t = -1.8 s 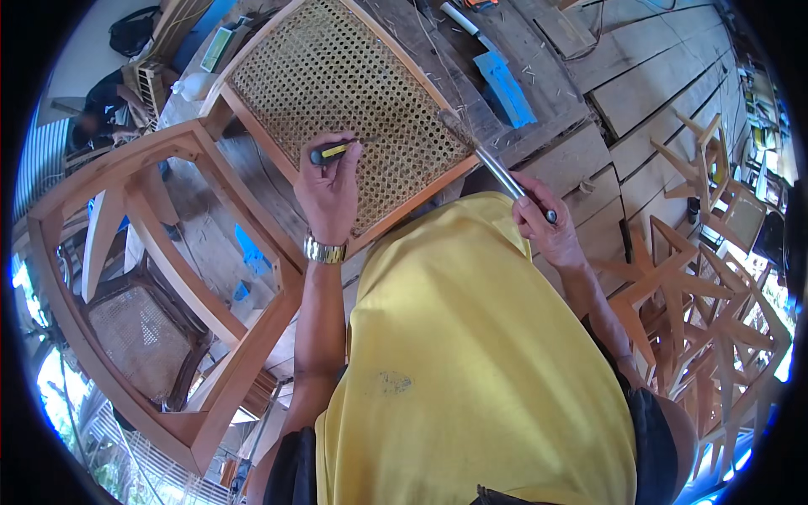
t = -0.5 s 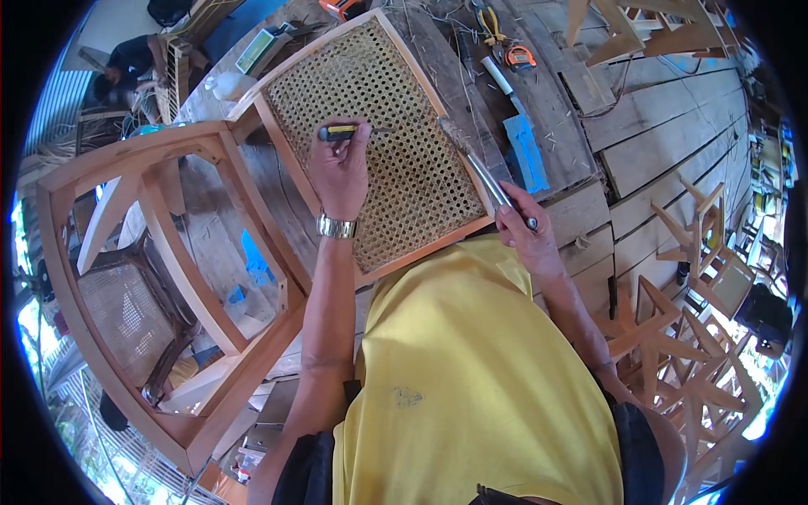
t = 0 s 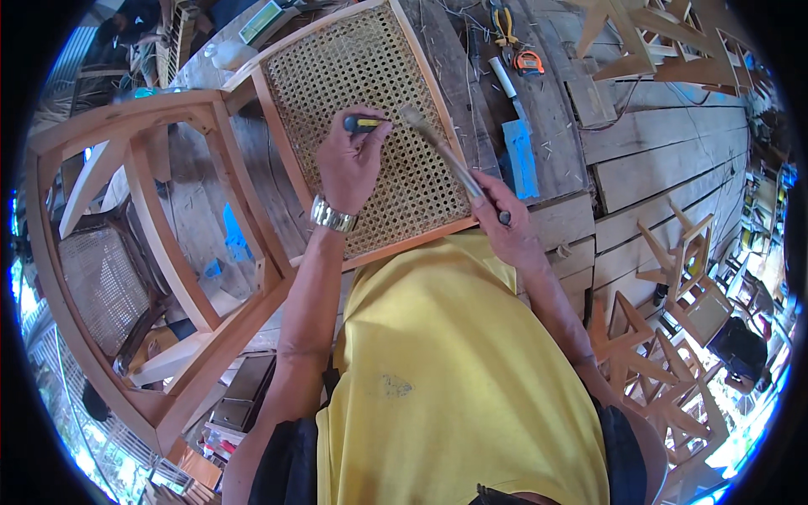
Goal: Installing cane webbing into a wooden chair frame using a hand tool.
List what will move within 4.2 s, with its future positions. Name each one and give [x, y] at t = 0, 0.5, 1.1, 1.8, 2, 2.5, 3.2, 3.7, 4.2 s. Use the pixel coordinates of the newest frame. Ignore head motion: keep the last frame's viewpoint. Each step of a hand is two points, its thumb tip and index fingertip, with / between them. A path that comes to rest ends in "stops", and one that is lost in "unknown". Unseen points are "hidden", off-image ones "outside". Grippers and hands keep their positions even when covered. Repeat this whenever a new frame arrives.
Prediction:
yellow and black screwdriver: [369, 122] [351, 129] [345, 129] [344, 120] [354, 126] [337, 128] [361, 128] [320, 83] [328, 77]
metal-handled hammer: [454, 164] [479, 165] [413, 211] [419, 179] [421, 201] [481, 190] [445, 166] [404, 158] [394, 134]
left hand: [390, 127]/[379, 118] [372, 131]/[357, 120] [364, 129]/[351, 121] [363, 119]/[352, 113] [369, 127]/[359, 121] [357, 127]/[342, 117] [378, 131]/[368, 121] [340, 79]/[331, 76] [348, 77]/[336, 72]
right hand: [475, 198]/[472, 169] [497, 205]/[495, 180] [442, 231]/[431, 207] [444, 213]/[438, 188] [441, 222]/[434, 197] [497, 228]/[496, 202] [462, 203]/[460, 176] [431, 190]/[426, 167] [411, 170]/[406, 147]

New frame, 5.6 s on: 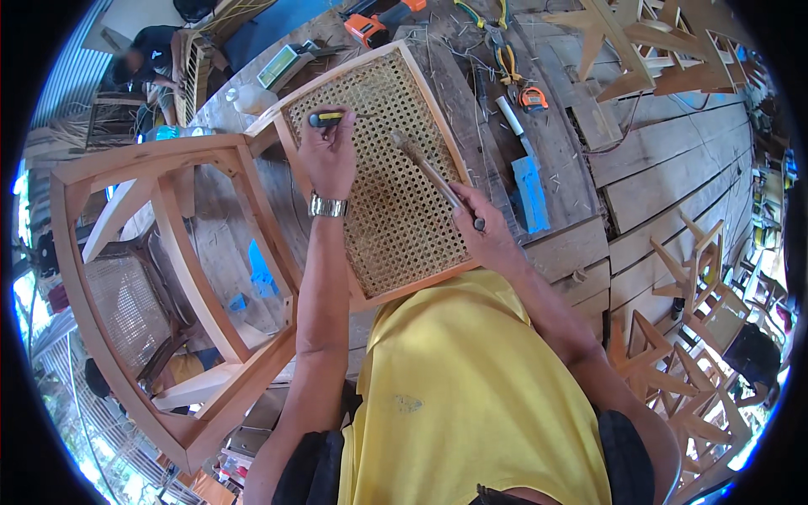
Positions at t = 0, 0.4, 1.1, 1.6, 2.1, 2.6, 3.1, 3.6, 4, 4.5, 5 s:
yellow and black screwdriver: [332, 116] [331, 95] [338, 94] [326, 100] [327, 95] [352, 90] [356, 99] [352, 99] [369, 83] [356, 93] [369, 93]
metal-handled hammer: [434, 175] [408, 161] [402, 159] [401, 157] [396, 161] [455, 144] [410, 160] [439, 160] [453, 132] stops
left hand: [348, 111]/[338, 109] [349, 92]/[341, 89] [355, 92]/[344, 87] [348, 96]/[336, 93] [345, 92]/[334, 90] [368, 87]/[356, 84] [374, 96]/[363, 92] [373, 97]/[362, 94] [385, 83]/[374, 79] [375, 93]/[361, 90] [386, 96]/[375, 87]
right hand: [455, 211]/[452, 190] [431, 191]/[427, 169] [420, 180]/[414, 160] [428, 183]/[424, 164] [416, 181]/[409, 162] [470, 177]/[467, 158] [430, 187]/[422, 169] [455, 192]/[452, 170] [465, 160]/[463, 141] [469, 160]/[466, 139] [466, 153]/[461, 136]

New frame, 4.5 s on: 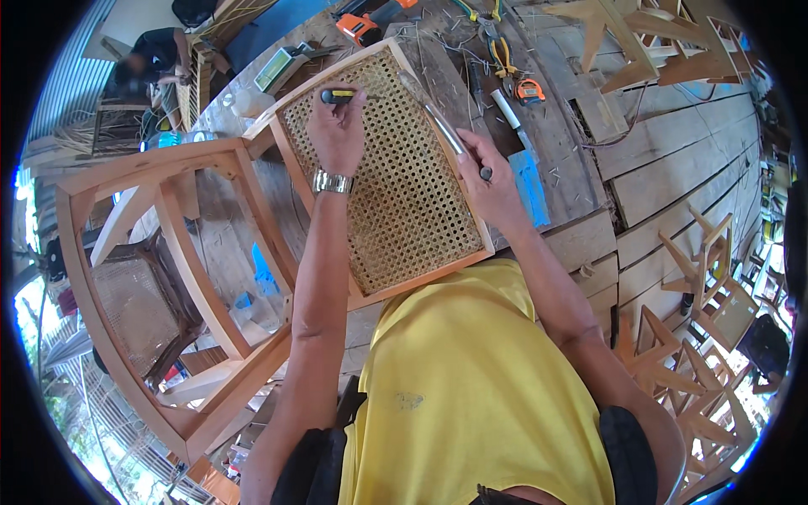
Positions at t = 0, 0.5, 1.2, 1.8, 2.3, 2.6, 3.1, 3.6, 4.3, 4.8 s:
yellow and black screwdriver: [345, 95] [358, 94] [361, 186] [371, 146] [393, 130] [325, 182] [324, 206] [324, 181] [345, 173] [333, 176]
metal-handled hammer: [444, 126] [444, 123] [504, 217] [480, 194] [473, 179] [492, 203] [483, 239] [459, 225] [440, 192] [440, 190]
left hand: [364, 93]/[350, 91] [375, 95]/[364, 88] [378, 185]/[366, 177] [389, 145]/[379, 140] [411, 134]/[400, 127] [345, 178]/[334, 172] [341, 204]/[329, 197] [341, 177]/[328, 171] [364, 175]/[352, 168] [352, 177]/[341, 171]
right hand: [460, 156]/[457, 135] [457, 150]/[453, 132] [520, 251]/[518, 228] [495, 228]/[494, 204] [492, 209]/[488, 186] [511, 237]/[506, 212] [503, 272]/[499, 250] [475, 260]/[472, 236] [456, 222]/[453, 202] [457, 219]/[453, 200]

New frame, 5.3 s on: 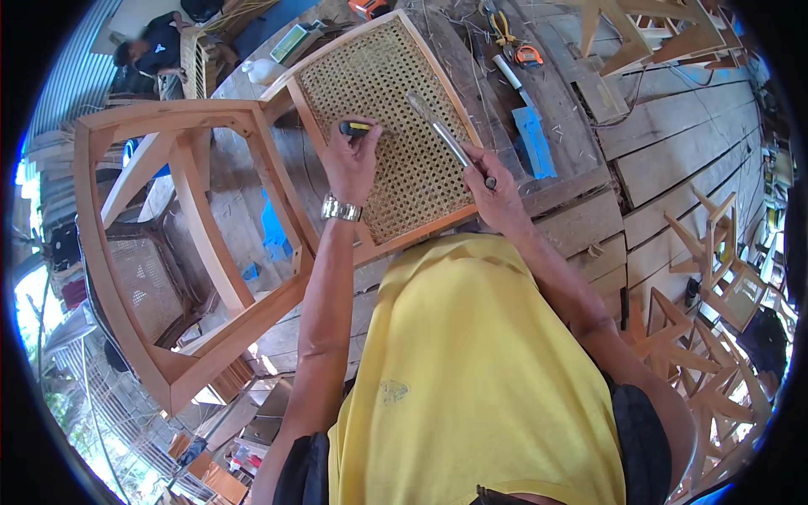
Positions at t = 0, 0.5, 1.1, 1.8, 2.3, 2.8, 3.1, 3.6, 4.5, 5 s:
yellow and black screwdriver: [361, 128] [366, 131] [369, 142] [369, 117] [352, 126] [356, 100] [370, 103] [380, 109] [340, 133] [341, 105]
metal-handled hammer: [449, 140] [454, 147] [453, 171] [448, 139] [461, 155] [461, 129] [436, 133] [465, 126] [504, 147] [476, 137]
left hand: [377, 124]/[367, 121] [379, 132]/[369, 125] [383, 142]/[371, 136] [386, 117]/[373, 113] [372, 123]/[360, 119] [372, 99]/[362, 97] [384, 104]/[373, 102] [394, 112]/[383, 105] [358, 131]/[343, 125] [362, 101]/[351, 101]
right hand: [465, 166]/[461, 147] [472, 176]/[466, 158] [476, 193]/[466, 175] [467, 165]/[462, 148] [480, 182]/[474, 161] [476, 153]/[472, 136] [456, 156]/[450, 141] [482, 154]/[478, 136] [519, 171]/[514, 154] [493, 163]/[487, 148]

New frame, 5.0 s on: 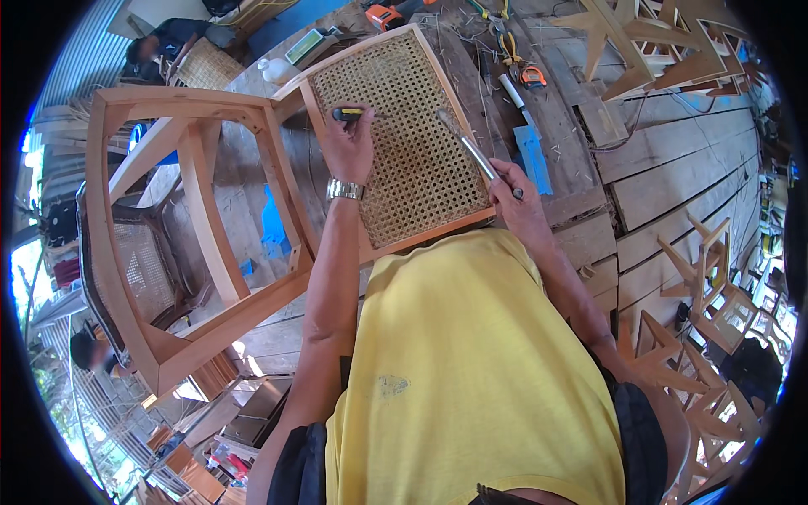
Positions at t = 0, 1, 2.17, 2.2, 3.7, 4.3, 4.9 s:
yellow and black screwdriver: [353, 112] [367, 115] [368, 99] [368, 99] [365, 111] [340, 129] [327, 91]
metal-handled hammer: [478, 154] [433, 177] [416, 167] [418, 162] [453, 140] [464, 142] [439, 127]
left hand: [374, 111]/[363, 109] [384, 117]/[372, 111] [382, 101]/[372, 98] [383, 101]/[372, 98] [382, 113]/[373, 110] [356, 126]/[345, 124] [343, 87]/[334, 87]
right hand: [493, 180]/[488, 165] [455, 191]/[448, 176] [438, 178]/[430, 164] [438, 178]/[430, 164] [471, 165]/[466, 148] [481, 170]/[476, 156] [456, 153]/[452, 141]

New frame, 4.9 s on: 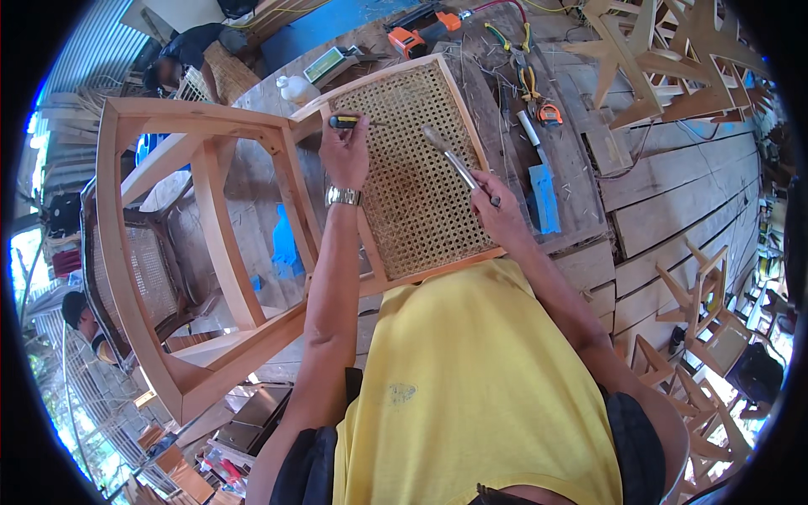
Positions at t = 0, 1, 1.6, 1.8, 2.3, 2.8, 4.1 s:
yellow and black screwdriver: [350, 120] [358, 101] [360, 93] [361, 90] [360, 83] [352, 80] [361, 90]
metal-handled hammer: [458, 164] [412, 155] [410, 136] [400, 152] [406, 128] [396, 138] [458, 119]
left hand: [367, 117]/[357, 117] [375, 100]/[366, 97] [377, 93]/[367, 90] [375, 90]/[365, 86] [374, 83]/[364, 80] [367, 81]/[358, 77] [377, 90]/[368, 85]
right hand: [473, 192]/[470, 178] [431, 176]/[426, 164] [425, 158]/[423, 145] [418, 166]/[413, 151] [418, 147]/[418, 134] [411, 154]/[408, 141] [470, 142]/[470, 128]

